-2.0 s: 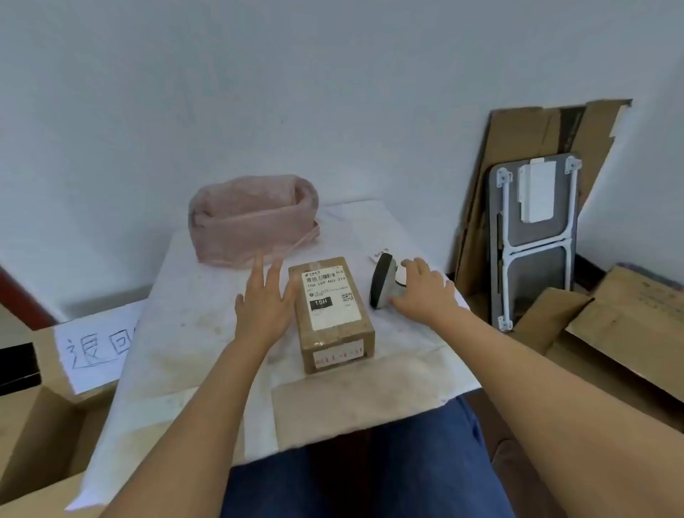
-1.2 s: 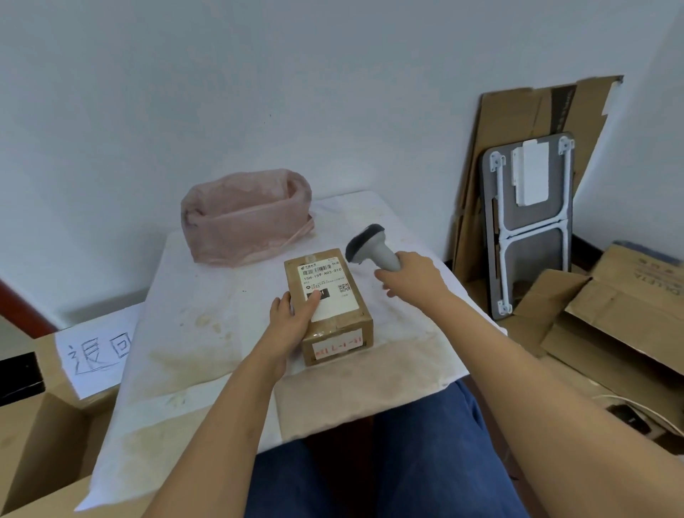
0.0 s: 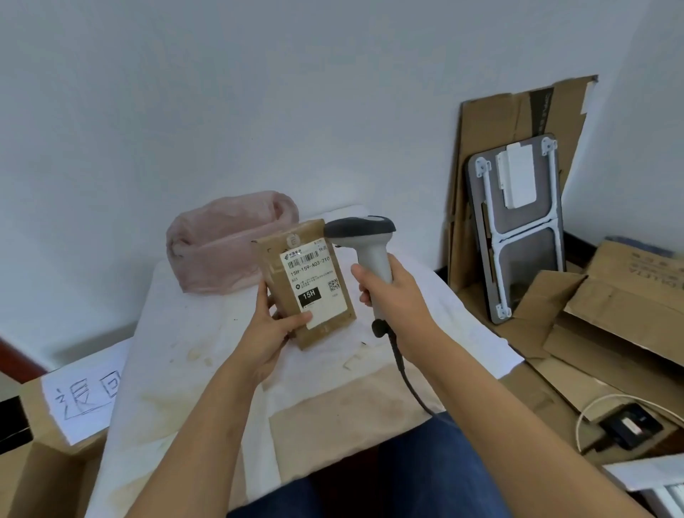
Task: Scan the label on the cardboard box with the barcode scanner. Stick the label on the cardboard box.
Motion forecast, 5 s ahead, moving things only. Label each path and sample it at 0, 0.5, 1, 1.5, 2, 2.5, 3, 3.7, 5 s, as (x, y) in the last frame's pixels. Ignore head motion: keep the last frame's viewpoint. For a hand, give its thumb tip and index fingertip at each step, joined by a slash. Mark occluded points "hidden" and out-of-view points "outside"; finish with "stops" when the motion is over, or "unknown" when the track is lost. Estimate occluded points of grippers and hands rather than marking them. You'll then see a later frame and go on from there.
small cardboard box with shipping label: (307, 282) (304, 277) (298, 273) (298, 272) (300, 272) (298, 268) (305, 274) (299, 296) (313, 324)
gray and black barcode scanner: (371, 251) (358, 272) (342, 295) (343, 298) (348, 297) (336, 300) (365, 272) (383, 300) (402, 310)
left hand: (312, 319)/(278, 272) (313, 306)/(287, 268) (312, 304)/(283, 269) (312, 301)/(280, 268) (312, 301)/(281, 268) (314, 302)/(279, 267) (312, 304)/(283, 271) (292, 305)/(285, 303) (285, 268)/(277, 251)
right hand: (355, 265)/(359, 269) (333, 278)/(345, 290) (327, 313)/(335, 313) (325, 314)/(338, 313) (328, 313)/(338, 313) (319, 321)/(331, 313) (349, 283)/(362, 281) (395, 314)/(390, 293) (396, 253)/(394, 256)

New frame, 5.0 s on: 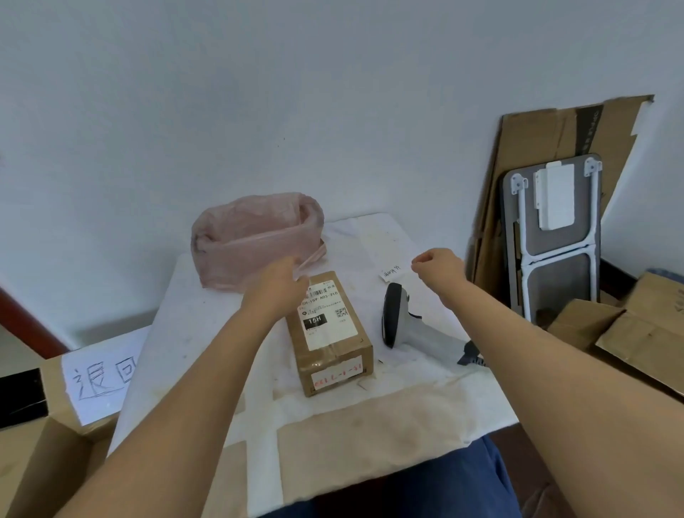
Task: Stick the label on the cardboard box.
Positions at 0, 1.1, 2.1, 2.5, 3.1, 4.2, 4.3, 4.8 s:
small white handwritten sticker: (390, 273) (394, 269) (340, 288) (335, 305) (337, 313) (341, 313) (340, 313) (334, 319)
left hand: (307, 275)/(300, 256) (340, 258)/(347, 250) (327, 297)/(331, 294) (325, 306)/(329, 308) (332, 306)/(338, 307) (334, 310)/(341, 312) (334, 311)/(341, 313) (328, 308)/(332, 311)
right hand: (422, 270)/(419, 271) (398, 273)/(405, 276) (346, 297)/(347, 296) (344, 305)/(342, 303) (342, 305)/(339, 309) (343, 310)/(343, 317) (343, 312)/(343, 317) (338, 311)/(336, 313)

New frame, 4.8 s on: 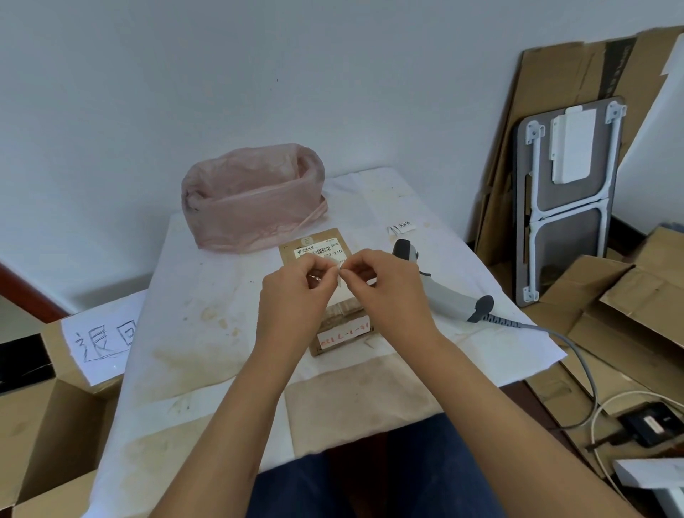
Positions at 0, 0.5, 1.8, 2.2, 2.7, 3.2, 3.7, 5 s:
small white handwritten sticker: (341, 277) (344, 274) (343, 274) (347, 279) (336, 289) (335, 289) (334, 286) (326, 288)
left hand: (333, 265)/(339, 269) (334, 265)/(342, 266) (330, 271)/(330, 276) (336, 277)/(335, 280) (331, 275)/(332, 279) (335, 289)/(332, 292) (335, 292)/(332, 295) (321, 280)/(326, 285)
right hand: (345, 269)/(343, 272) (349, 268)/(344, 272) (346, 264)/(337, 251) (345, 268)/(337, 257) (341, 275)/(331, 277) (336, 280)/(331, 289) (335, 288)/(332, 293) (326, 284)/(325, 283)

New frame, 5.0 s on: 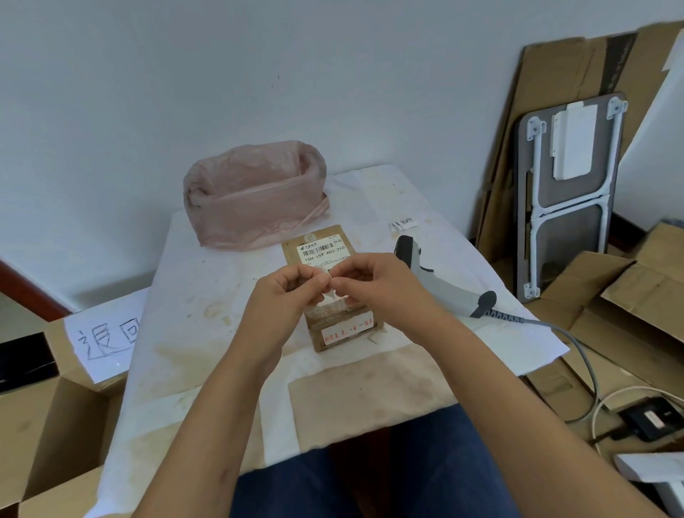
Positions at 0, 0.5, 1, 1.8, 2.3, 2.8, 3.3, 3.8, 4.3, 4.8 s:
small white handwritten sticker: (330, 284) (333, 278) (346, 254) (350, 204) (345, 214) (341, 226) (336, 240) (334, 248) (332, 267) (338, 265)
white sticker backing paper: hidden hidden (324, 258) (248, 170) (252, 184) hidden hidden hidden hidden hidden
left hand: (325, 276)/(331, 281) (325, 276)/(329, 283) (309, 264)/(313, 272) (241, 171)/(240, 163) (245, 175)/(249, 186) (307, 196)/(314, 198) (327, 238)/(336, 242) (322, 250)/(325, 250) (317, 265)/(321, 269) (304, 274)/(299, 259)
right hand: (331, 280)/(329, 279) (335, 273)/(334, 275) (357, 247)/(357, 253) (356, 208)/(356, 211) (353, 216)/(352, 218) (359, 220)/(355, 222) (343, 249)/(343, 249) (368, 233)/(362, 235) (343, 249)/(342, 252) (346, 246)/(345, 249)

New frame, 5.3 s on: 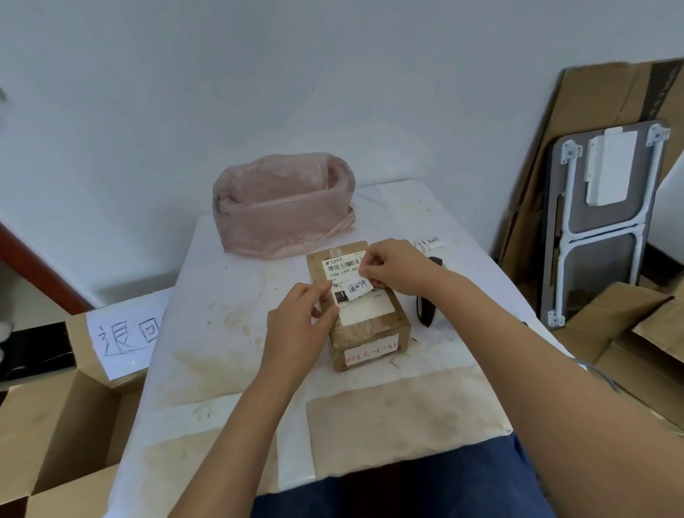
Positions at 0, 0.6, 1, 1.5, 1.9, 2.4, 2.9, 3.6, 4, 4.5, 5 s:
small white handwritten sticker: (358, 286) (354, 280) (360, 291) (361, 300) stops
left hand: (336, 303)/(333, 278) (336, 305)/(333, 277) (334, 302)/(323, 274) (335, 311)/(339, 294) (334, 312)/(341, 296) (332, 316)/(345, 300) (328, 328)/(344, 304) (323, 339)/(342, 307) (323, 344)/(340, 308) stops
right hand: (361, 266)/(365, 274) (364, 260)/(367, 270) (365, 273)/(370, 283) (369, 277)/(369, 284) (374, 280)/(373, 287) (375, 281)/(374, 289) (376, 282)/(371, 286) (365, 300)/(380, 271) (362, 304)/(383, 275) (358, 289)/(383, 262) (368, 287)/(387, 263)

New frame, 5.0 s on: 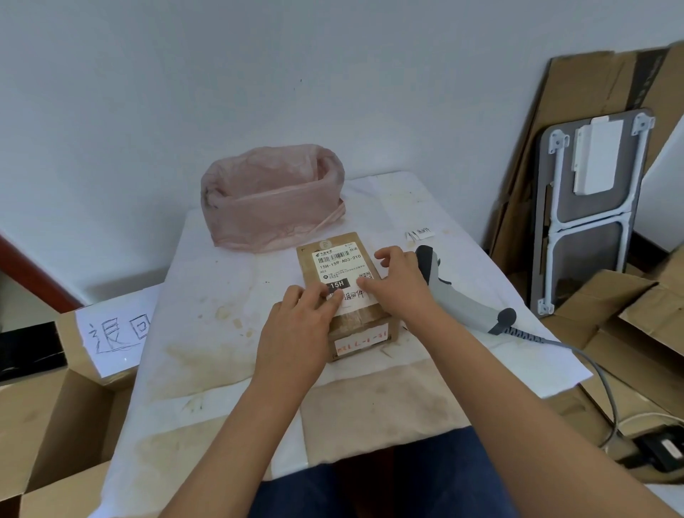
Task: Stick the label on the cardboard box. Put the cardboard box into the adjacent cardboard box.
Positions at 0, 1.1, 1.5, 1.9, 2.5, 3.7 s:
small cardboard box with shipping label: (347, 295) (348, 279) (373, 288) (333, 307) (50, 339) (124, 419)
small white handwritten sticker: (353, 295) (352, 278) (376, 300) (332, 312) (45, 331) (128, 437)
left hand: (317, 335)/(331, 297) (334, 286)/(315, 274) (353, 309)/(330, 282) (311, 330)/(293, 308) (30, 352)/(40, 357) (143, 441)/(118, 412)
right hand: (358, 278)/(376, 253) (393, 249)/(379, 261) (439, 266)/(407, 277) (412, 281)/(377, 295) (140, 283)/(135, 304) (52, 351)/(69, 357)

